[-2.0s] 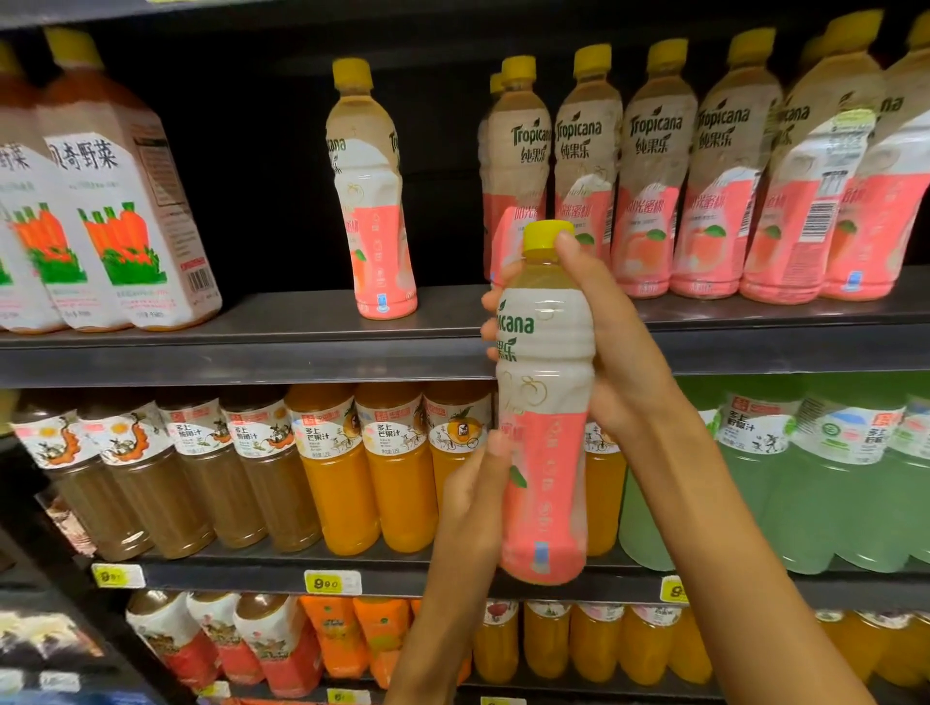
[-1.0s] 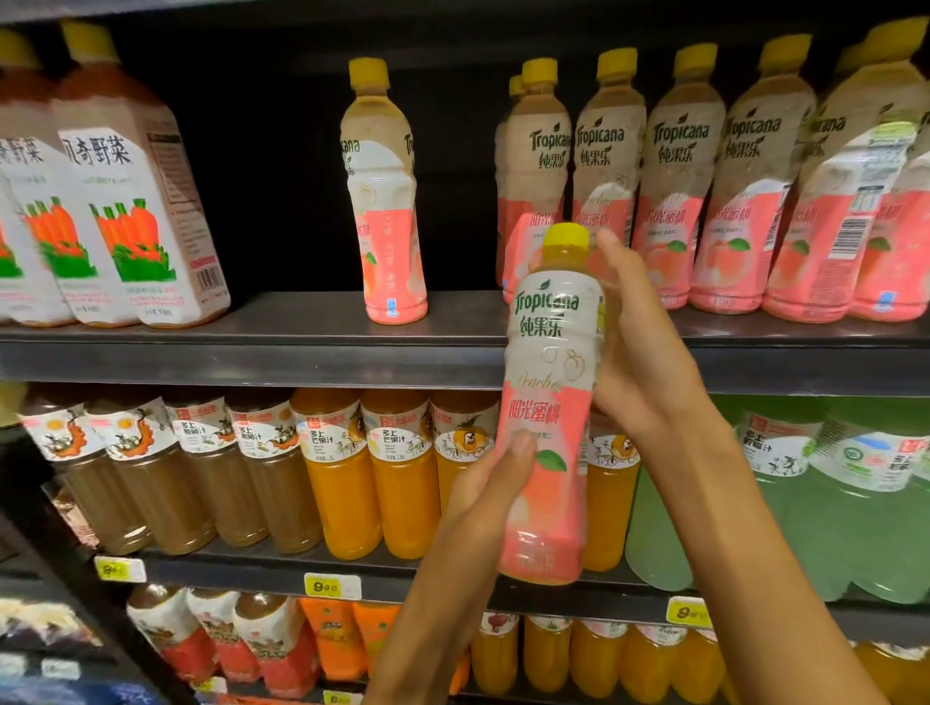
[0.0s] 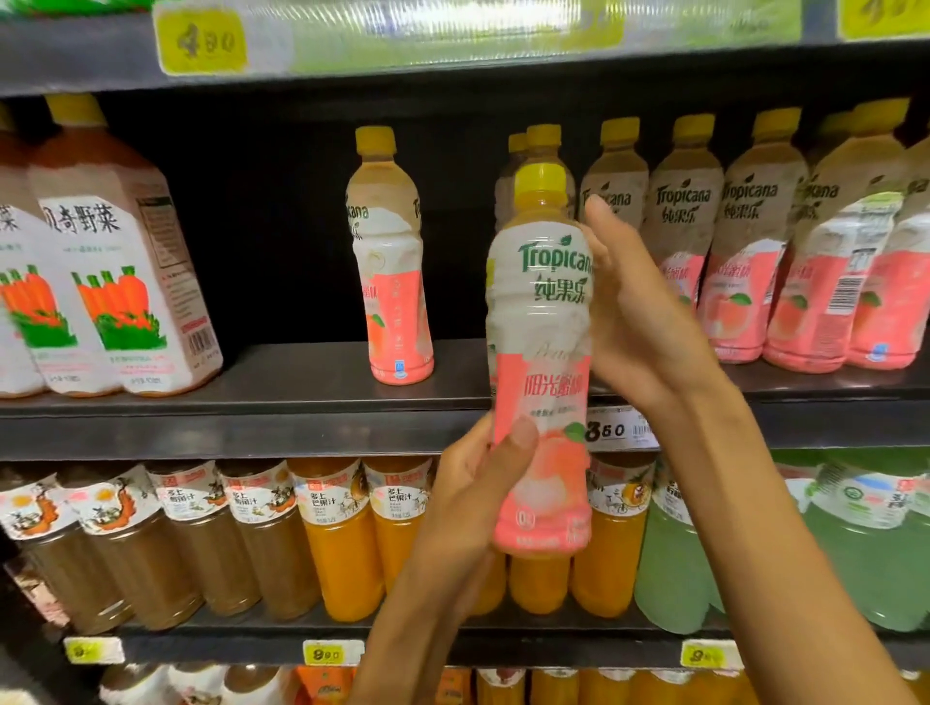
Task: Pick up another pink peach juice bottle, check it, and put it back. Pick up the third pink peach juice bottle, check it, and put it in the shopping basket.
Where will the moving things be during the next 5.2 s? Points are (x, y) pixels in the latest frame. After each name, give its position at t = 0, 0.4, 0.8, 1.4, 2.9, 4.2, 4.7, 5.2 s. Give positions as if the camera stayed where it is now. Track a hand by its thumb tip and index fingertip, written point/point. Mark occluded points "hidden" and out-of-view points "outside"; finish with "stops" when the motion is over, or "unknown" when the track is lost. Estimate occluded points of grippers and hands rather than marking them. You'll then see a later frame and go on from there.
pink Tropicana peach juice bottle: (541, 363) (529, 286) (497, 263) (477, 257) (458, 257) stops
pink Tropicana peach juice bottle: (543, 145) (543, 145) (543, 145) (543, 145) (532, 244) (514, 465) (546, 578) (556, 586)
left hand: (557, 430)/(568, 405) (516, 349)/(507, 312) (518, 353)/(444, 290) (511, 341)/(438, 299) (533, 363)/(523, 319) (521, 518)/(557, 504) (539, 557)/(594, 593) (519, 549)/(591, 602)
right hand: (572, 207)/(505, 234) (556, 149)/(506, 174) (491, 162)/(492, 182) (486, 231)/(497, 189) (522, 208)/(557, 208) (546, 281)/(496, 298) (611, 419)/(554, 415) (628, 440)/(553, 440)

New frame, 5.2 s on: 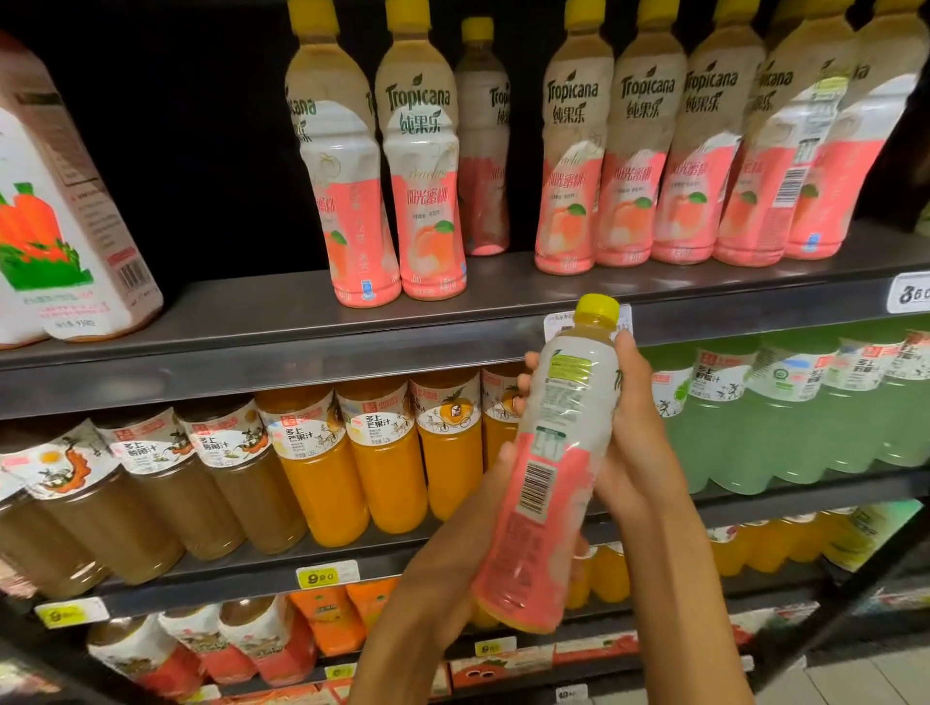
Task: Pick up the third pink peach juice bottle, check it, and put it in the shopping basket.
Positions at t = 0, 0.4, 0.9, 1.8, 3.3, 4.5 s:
pink Tropicana peach juice bottle: (552, 465) (535, 467) (552, 419) (536, 436) (546, 418) (565, 424)
left hand: (512, 443)/(575, 483) (513, 462)/(566, 507) (507, 424)/(566, 452) (526, 433)/(576, 487) (506, 411)/(574, 451) (543, 427)/(574, 453)
right hand: (606, 334)/(532, 346) (597, 327)/(530, 333) (622, 305)/(560, 305) (606, 317)/(542, 310) (626, 280)/(540, 286) (599, 305)/(563, 312)

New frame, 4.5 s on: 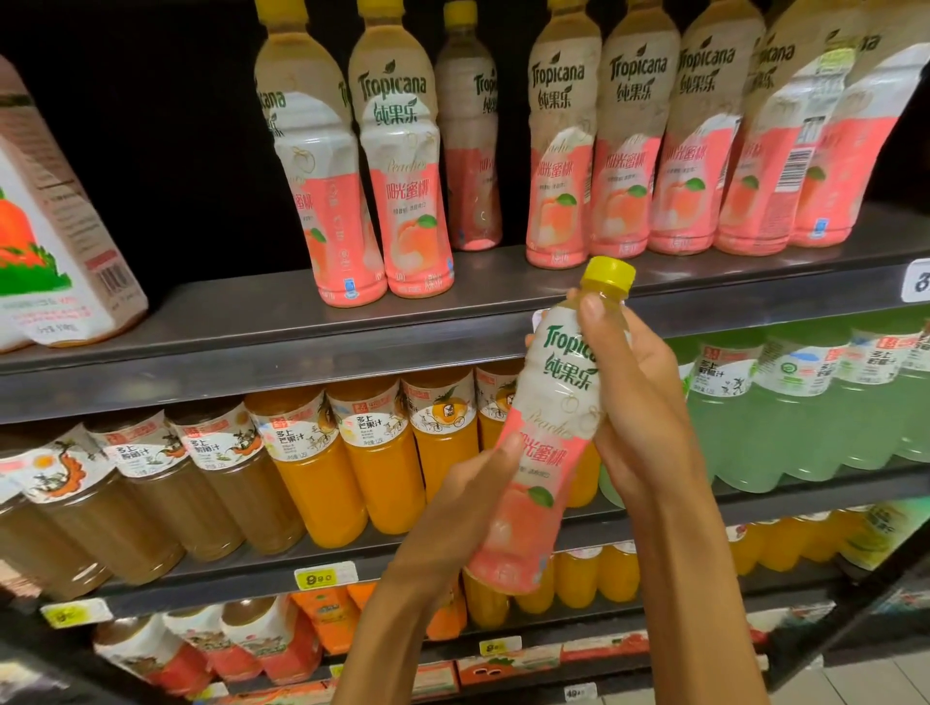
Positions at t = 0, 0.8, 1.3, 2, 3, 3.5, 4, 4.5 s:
pink Tropicana peach juice bottle: (549, 426) (554, 429) (516, 406) (530, 360) (510, 360) (524, 357) (511, 381) (512, 384)
left hand: (526, 429)/(562, 455) (521, 439)/(583, 464) (475, 436)/(553, 387) (568, 471)/(538, 404) (531, 459)/(475, 360) (490, 412)/(517, 393) (464, 405)/(534, 419) (579, 388)/(668, 448)
right hand: (581, 300)/(548, 307) (622, 289)/(554, 298) (554, 279)/(462, 318) (553, 237)/(520, 220) (499, 340)/(498, 233) (556, 222)/(524, 229) (503, 269)/(488, 258) (519, 213)/(451, 251)

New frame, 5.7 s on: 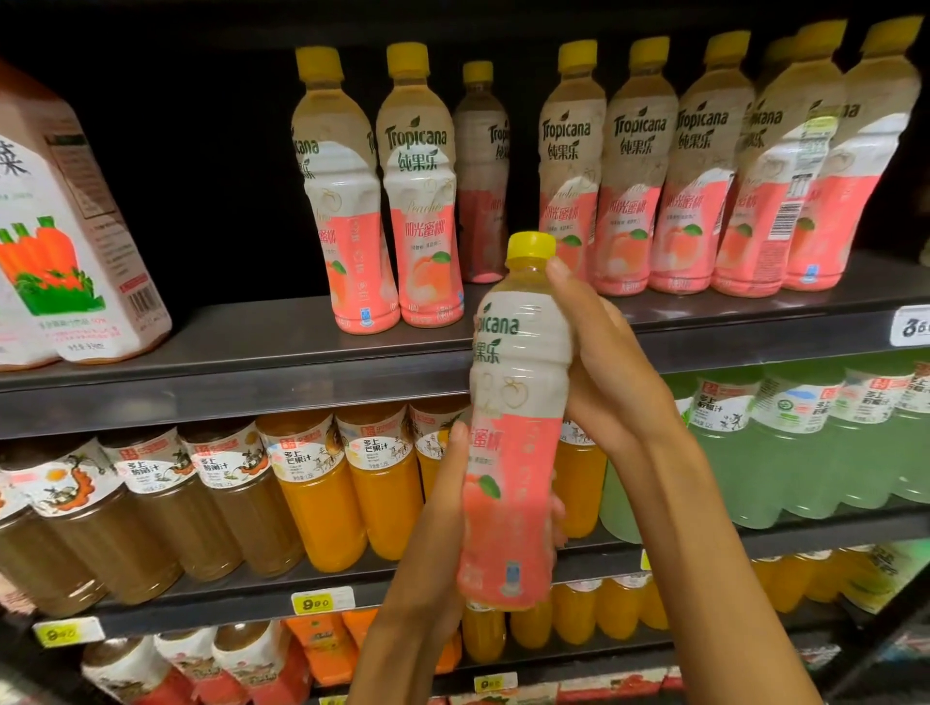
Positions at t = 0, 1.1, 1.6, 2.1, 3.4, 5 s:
pink Tropicana peach juice bottle: (516, 422) (525, 406) (516, 415) (514, 419) (525, 395) (553, 400)
left hand: (476, 423)/(556, 472) (480, 416)/(543, 445) (468, 418)/(544, 448) (472, 415)/(541, 447) (505, 387)/(608, 396) (552, 501)/(532, 418)
right hand: (536, 261)/(490, 288) (539, 268)/(512, 284) (533, 266)/(480, 284) (513, 274)/(482, 283) (501, 249)/(456, 299) (557, 335)/(500, 266)

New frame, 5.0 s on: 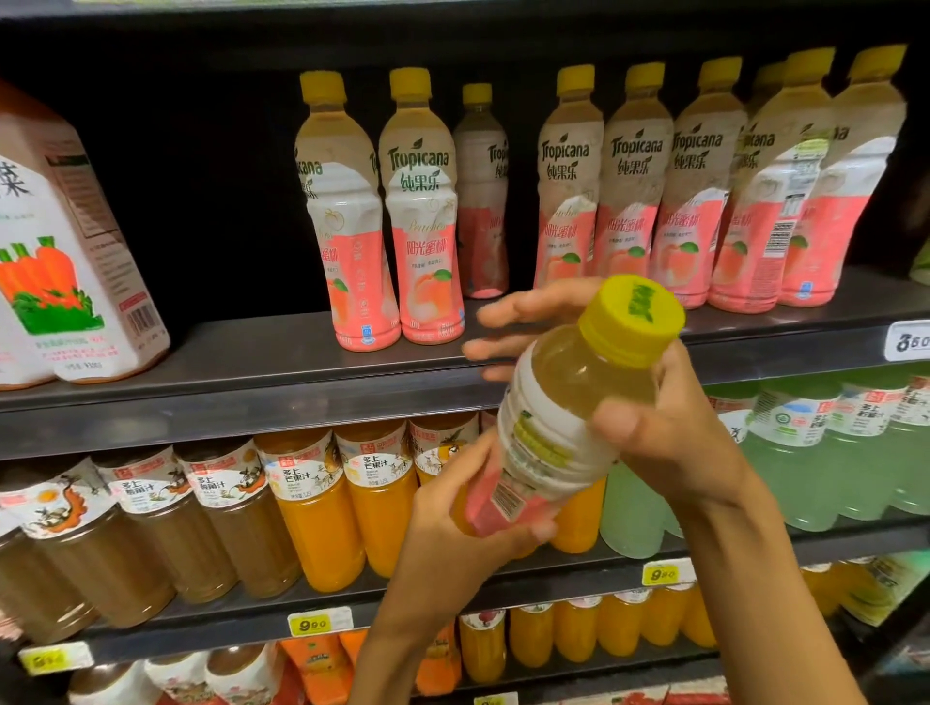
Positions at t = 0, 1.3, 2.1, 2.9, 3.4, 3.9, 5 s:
pink Tropicana peach juice bottle: (559, 422) (551, 413) (538, 424) (547, 391) (546, 401) (540, 390) (532, 374)
left hand: (557, 522)/(536, 437) (428, 405)/(528, 453) (490, 424)/(589, 479) (562, 478)/(542, 407) (554, 490)/(537, 413) (518, 435)/(551, 428) (487, 395)/(573, 419)
right hand: (568, 362)/(508, 290) (581, 259)/(529, 271) (541, 280)/(501, 308) (563, 337)/(513, 279) (581, 321)/(527, 283) (558, 268)/(527, 268) (540, 251)/(506, 252)

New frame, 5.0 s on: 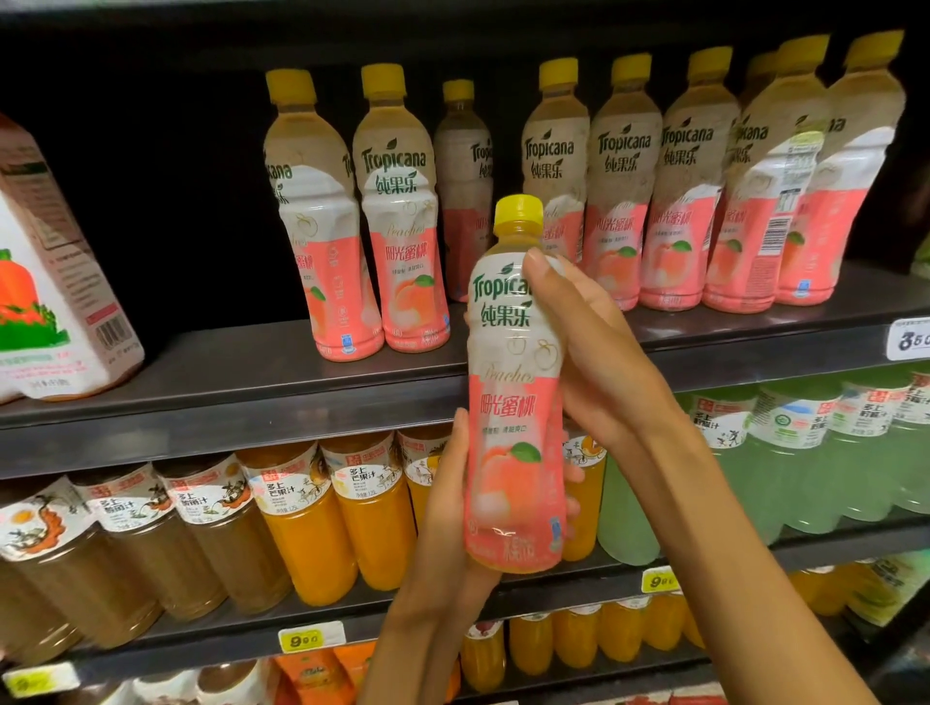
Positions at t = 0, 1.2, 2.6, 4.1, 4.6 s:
pink Tropicana peach juice bottle: (516, 385) (516, 217) (472, 214) (461, 213) (461, 213)
pink Tropicana peach juice bottle: (557, 185) (557, 185) (557, 185) (689, 283) hidden
left hand: (469, 407)/(561, 431) (531, 323)/(479, 260) (505, 321)/(470, 262) (684, 318)/(670, 306) unknown
right hand: (519, 255)/(486, 257) (482, 137)/(532, 97) (452, 173)/(500, 170) (682, 113)/(637, 159) unknown

